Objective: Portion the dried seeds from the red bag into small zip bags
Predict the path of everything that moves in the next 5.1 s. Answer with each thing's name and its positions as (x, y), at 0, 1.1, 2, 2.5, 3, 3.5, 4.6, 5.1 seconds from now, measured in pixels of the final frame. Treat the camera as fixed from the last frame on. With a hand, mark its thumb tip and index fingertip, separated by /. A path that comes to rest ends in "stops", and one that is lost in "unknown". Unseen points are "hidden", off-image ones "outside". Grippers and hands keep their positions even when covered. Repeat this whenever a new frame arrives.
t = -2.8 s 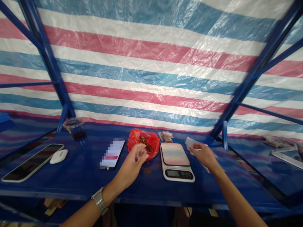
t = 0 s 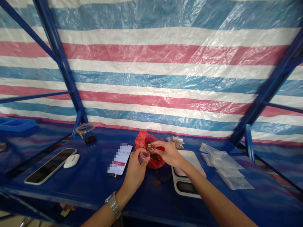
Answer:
small clear zip bag: (143, 156) (151, 159) (139, 153) (140, 155) (145, 158) (140, 154) stops
small clear plastic scoop cup: (151, 148) (153, 154) (150, 148) (153, 150) (149, 155) (158, 144) (153, 149) (147, 151)
left hand: (148, 157)/(148, 153) (152, 160)/(151, 153) (143, 158)/(142, 151) (145, 157)/(143, 155) (150, 156)/(149, 156) (144, 158)/(143, 155) (147, 157)/(145, 157) unknown
right hand: (154, 151)/(150, 147) (157, 157)/(145, 154) (154, 149)/(148, 146) (156, 151)/(151, 148) (152, 155)/(143, 153) (160, 147)/(153, 142) (157, 151)/(152, 148) (150, 152)/(144, 151)

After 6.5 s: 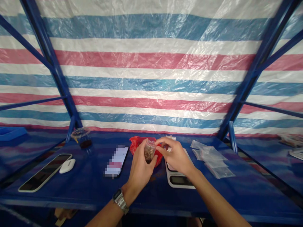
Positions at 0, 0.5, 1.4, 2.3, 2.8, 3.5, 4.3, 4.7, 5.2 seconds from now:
small clear zip bag: (150, 151) (176, 158) (177, 158) (159, 149) (146, 146) (146, 147) (155, 147) (177, 159) (178, 157)
small clear plastic scoop cup: (169, 149) hidden hidden hidden hidden hidden hidden hidden (205, 150)
left hand: (155, 155)/(147, 139) (159, 157)/(162, 153) (156, 153)/(160, 155) (159, 149)/(154, 145) (150, 146)/(149, 144) (150, 150)/(148, 148) (151, 144)/(149, 139) (155, 149)/(156, 146) (160, 153)/(162, 150)
right hand: (157, 147)/(154, 147) (184, 150)/(180, 149) (187, 144)/(182, 144) (159, 139)/(157, 136) (148, 141)/(143, 141) (149, 142)/(143, 142) (160, 141)/(160, 135) (182, 149)/(179, 148) (195, 144)/(192, 144)

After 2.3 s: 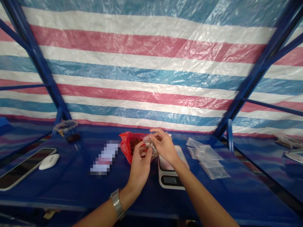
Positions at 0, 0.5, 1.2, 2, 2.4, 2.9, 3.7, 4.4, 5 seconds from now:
small clear zip bag: (151, 146) (138, 143) (137, 144) (145, 145) (170, 158) (171, 156) (171, 156) (152, 143) (139, 145)
left hand: (151, 147)/(146, 142) (141, 144)/(140, 141) (141, 147)/(140, 145) (142, 141)/(140, 136) (146, 147)/(147, 143) (151, 151)/(154, 148) (154, 150)/(156, 149) (155, 148)/(150, 141) (144, 147)/(145, 151)
right hand: (151, 136)/(149, 132) (140, 138)/(134, 138) (141, 139)/(134, 139) (151, 138)/(153, 132) (176, 147)/(173, 146) (191, 143)/(187, 142) (176, 145)/(176, 145) (155, 136)/(153, 134) (143, 139)/(138, 139)

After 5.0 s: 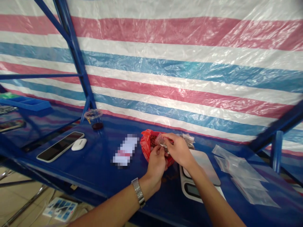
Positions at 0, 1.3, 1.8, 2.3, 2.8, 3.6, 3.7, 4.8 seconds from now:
small clear zip bag: (161, 143) (186, 147) (197, 164) (197, 164) (197, 164) (196, 160) (197, 160) (208, 157)
left hand: (166, 147)/(167, 151) (177, 148)/(174, 136) (173, 150)/(173, 141) (178, 152)/(178, 145) (179, 152)/(179, 146) (190, 149)/(191, 151) (192, 149)/(191, 152) (196, 147)/(194, 147)
right hand: (166, 138)/(159, 137) (196, 142)/(193, 141) (220, 157)/(215, 154) (217, 153)/(209, 150) (205, 152)/(200, 149) (199, 149)/(198, 143) (200, 149)/(200, 144) (200, 146)/(201, 141)

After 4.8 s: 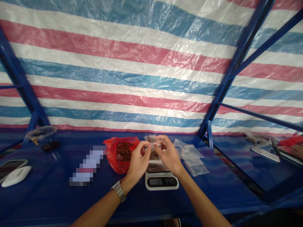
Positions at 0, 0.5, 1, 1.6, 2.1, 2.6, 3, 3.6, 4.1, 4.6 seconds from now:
small clear zip bag: (153, 151) (154, 151) (157, 142) stops
small clear zip bag: hidden hidden hidden hidden (178, 147) (152, 146) (145, 147) (121, 152) (112, 157) (117, 147)
small clear plastic scoop cup: hidden hidden hidden hidden hidden hidden hidden (148, 156) (139, 153) (132, 151)
left hand: (151, 145)/(152, 146) (150, 146)/(152, 148) (132, 142)/(138, 139) (136, 144)/(141, 146) (138, 146)/(144, 150) (156, 147)/(153, 141) (148, 152)/(145, 141) (122, 154)/(126, 151) (112, 158)/(113, 157) (118, 154)/(116, 148)
right hand: (154, 144)/(156, 139) (154, 143)/(156, 137) (161, 135)/(161, 134) (159, 142)/(155, 145) (179, 146)/(178, 147) (155, 151)/(154, 152) (149, 152)/(145, 146) (138, 151)/(136, 151) (121, 162)/(114, 160) (135, 154)/(132, 149)

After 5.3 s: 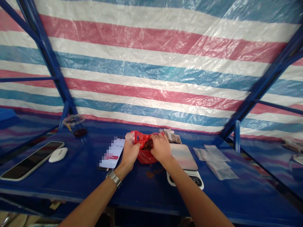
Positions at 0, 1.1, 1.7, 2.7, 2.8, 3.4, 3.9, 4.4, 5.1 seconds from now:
small clear zip bag: (130, 137) (147, 142) (153, 146) (148, 145) (147, 145) (136, 140) (136, 151) (134, 146) (137, 144)
small clear plastic scoop cup: (150, 144) (156, 138) (159, 142) (152, 143) (151, 142) (152, 139) (151, 150) (149, 144) (148, 143)
left hand: (142, 145)/(143, 138) (143, 145)/(146, 135) (157, 147)/(156, 139) (154, 146)/(152, 139) (154, 146)/(151, 139) (143, 135)/(141, 134) (143, 151)/(137, 151) (135, 155)/(136, 145) (141, 143)/(140, 142)
right hand: (154, 147)/(149, 141) (160, 141)/(156, 134) (165, 144)/(153, 139) (157, 144)/(145, 141) (155, 143)/(144, 140) (157, 142)/(149, 135) (155, 153)/(149, 149) (156, 145)/(150, 140) (153, 146)/(149, 142)

